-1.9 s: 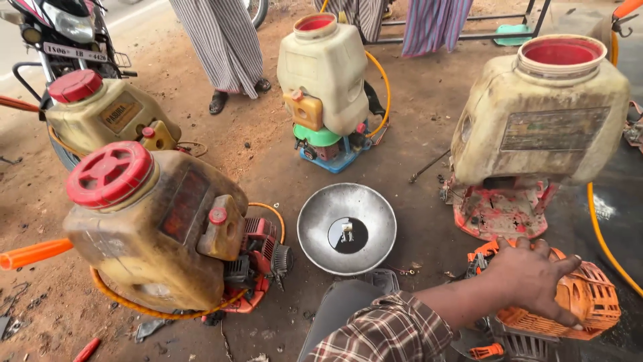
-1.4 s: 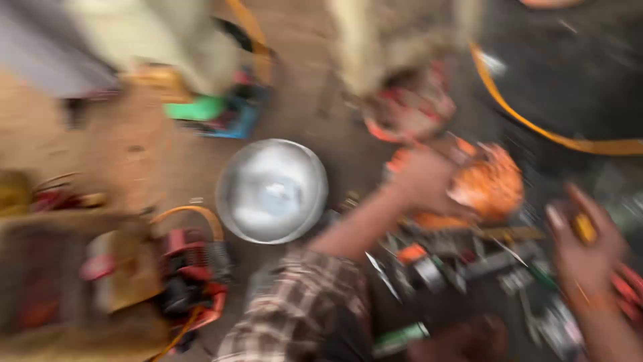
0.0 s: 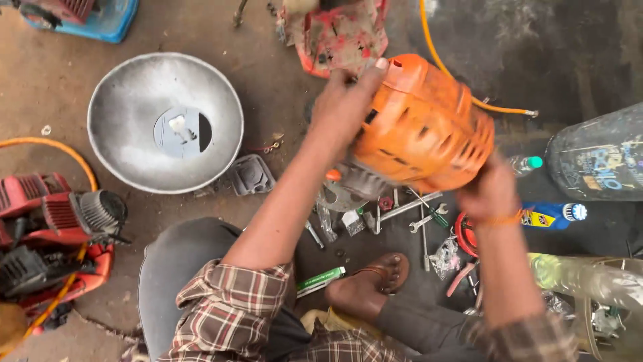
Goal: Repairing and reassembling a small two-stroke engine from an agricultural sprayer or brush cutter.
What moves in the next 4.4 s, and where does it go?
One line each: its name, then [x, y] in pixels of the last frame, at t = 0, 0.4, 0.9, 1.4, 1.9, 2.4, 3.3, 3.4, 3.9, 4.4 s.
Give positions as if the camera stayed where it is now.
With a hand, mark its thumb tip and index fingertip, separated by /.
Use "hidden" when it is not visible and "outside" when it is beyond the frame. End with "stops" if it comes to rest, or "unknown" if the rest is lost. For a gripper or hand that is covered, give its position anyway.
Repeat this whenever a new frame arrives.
small two-stroke engine with orange cover: [414, 129] [373, 163] [369, 164] [400, 147] [400, 144] [405, 141] [394, 129] [389, 131] [389, 133] [387, 125]
yellow-handled screwdriver: hidden [387, 243] [352, 240] [377, 221] [392, 210] [394, 214] [397, 221] stops
left hand: [378, 63]/[364, 74] [386, 97]/[390, 106] [410, 117]/[382, 95] [400, 180]/[392, 99] [392, 168]/[404, 88] [400, 164]/[397, 87] [400, 165]/[395, 86] [396, 165]/[395, 89] [394, 177]/[403, 93] [386, 150]/[394, 68]
right hand: [482, 134]/[463, 118] [388, 235]/[392, 212] [348, 240]/[360, 211] [394, 201]/[397, 203] [394, 209]/[397, 206] [542, 135]/[517, 92] [420, 144]/[397, 121] [417, 145]/[397, 121] [413, 143]/[395, 125] [411, 140]/[405, 118]

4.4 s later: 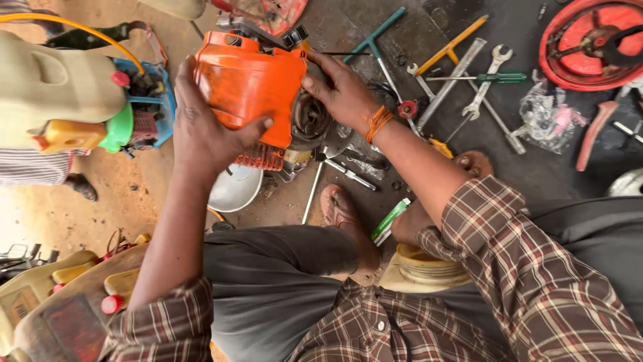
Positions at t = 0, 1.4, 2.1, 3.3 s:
small two-stroke engine with orange cover: [256, 96] [242, 110] [269, 111] [264, 100]
left hand: [266, 122]/[187, 59] [238, 142]/[171, 82] [275, 144]/[207, 76] [282, 135]/[216, 65]
right hand: [301, 85]/[307, 54] [287, 127]/[294, 69] [320, 91]/[309, 81] [335, 53]/[329, 50]

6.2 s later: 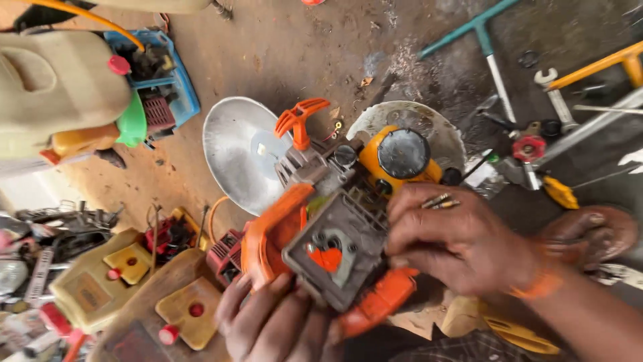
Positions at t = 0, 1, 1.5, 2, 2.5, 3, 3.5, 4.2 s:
small two-stroke engine with orange cover: [340, 236] [315, 306] [344, 294] [362, 276] [369, 261] [273, 293] [297, 273] [317, 278]
left hand: [343, 316]/[323, 302] outside outside outside/[471, 359] [473, 361]/[475, 329] [366, 361]/[359, 324] [310, 293]/[260, 256] outside/[284, 349]

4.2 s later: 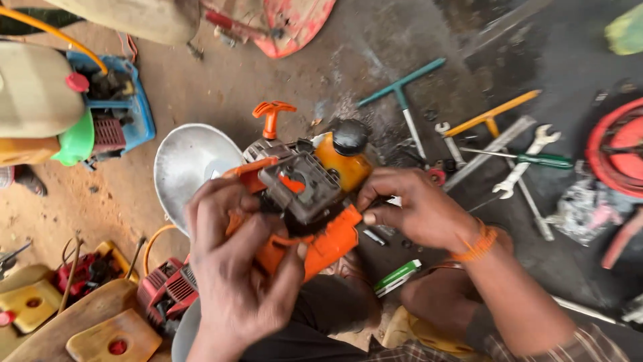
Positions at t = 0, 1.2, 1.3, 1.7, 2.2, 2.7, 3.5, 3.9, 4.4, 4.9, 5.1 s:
small two-stroke engine with orange cover: [296, 201] [288, 196] [287, 198] [291, 203] [291, 204] [286, 201] [291, 195] [281, 186] [284, 201] [275, 205] [276, 205]
left hand: [294, 250]/[277, 229] [346, 258]/[318, 223] [339, 260]/[316, 231] [330, 267]/[315, 261] [332, 270]/[297, 288] [321, 263]/[289, 287] [328, 260]/[294, 282] [323, 262]/[266, 266] [272, 296]/[253, 289] [301, 252]/[244, 278] [305, 247]/[250, 267]
right hand: [364, 221]/[366, 209] [346, 242]/[342, 226] [347, 244]/[345, 228] [349, 232]/[356, 219] [346, 244]/[356, 228] [360, 267]/[332, 245] [354, 246]/[345, 224] [314, 221]/[322, 209] [319, 248]/[327, 232] [324, 286]/[302, 272] [313, 287]/[297, 268]

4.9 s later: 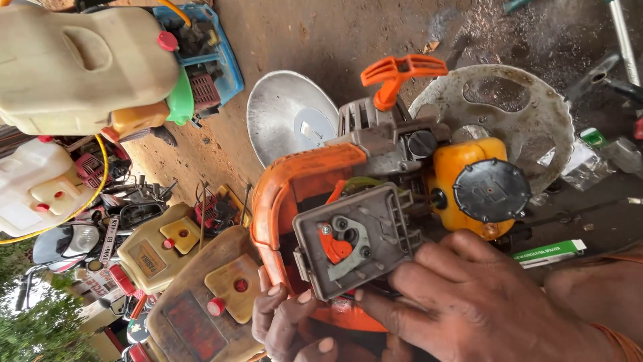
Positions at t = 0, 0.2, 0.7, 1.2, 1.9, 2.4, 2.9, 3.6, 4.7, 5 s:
small two-stroke engine with orange cover: [362, 221] [363, 222] [362, 222] [365, 222] [359, 213] [356, 203] [353, 202] [335, 238] [328, 225] [329, 223]
left hand: [387, 302]/[317, 338] [391, 289]/[325, 320] [348, 335]/[325, 320] [314, 327]/[288, 283] [385, 288]/[288, 279] [391, 277]/[327, 244] [401, 293]/[315, 243] [360, 328]/[299, 274] [339, 334]/[274, 233] [350, 316]/[300, 224]
right hand: [402, 338]/[376, 304] [391, 340]/[372, 301] [408, 326]/[379, 283] [407, 310]/[394, 284] [420, 303]/[394, 276] [414, 271]/[405, 258] [419, 261]/[412, 244] [409, 267]/[420, 251] [451, 255]/[440, 230] [435, 244]/[434, 220]

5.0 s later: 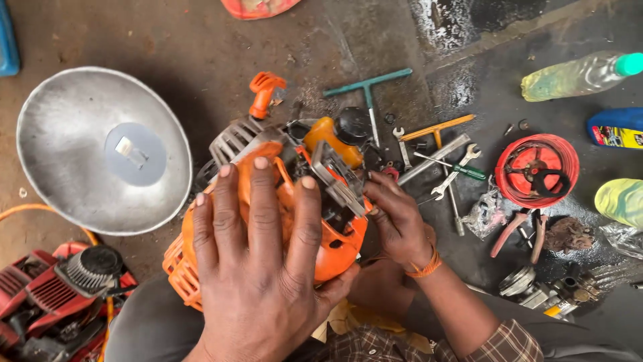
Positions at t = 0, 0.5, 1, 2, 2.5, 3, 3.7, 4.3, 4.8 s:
small two-stroke engine with orange cover: [286, 201] [309, 217] [297, 231] [296, 251] [269, 251] [256, 245] [264, 234] stops
left hand: [352, 262]/[305, 177] [361, 271]/[308, 172] [340, 213]/[259, 152] [362, 258]/[268, 153] [349, 253]/[248, 160] [353, 245]/[245, 150] [363, 252]/[277, 151] [361, 256]/[278, 156] [362, 259]/[283, 156]
right hand: [366, 206]/[362, 187] [373, 210]/[364, 186] [482, 348]/[478, 313] [525, 148]/[529, 140] [371, 179]/[368, 172] [376, 173]/[375, 169] [406, 145]/[400, 156] [400, 169]/[401, 175] [405, 175]/[401, 182]

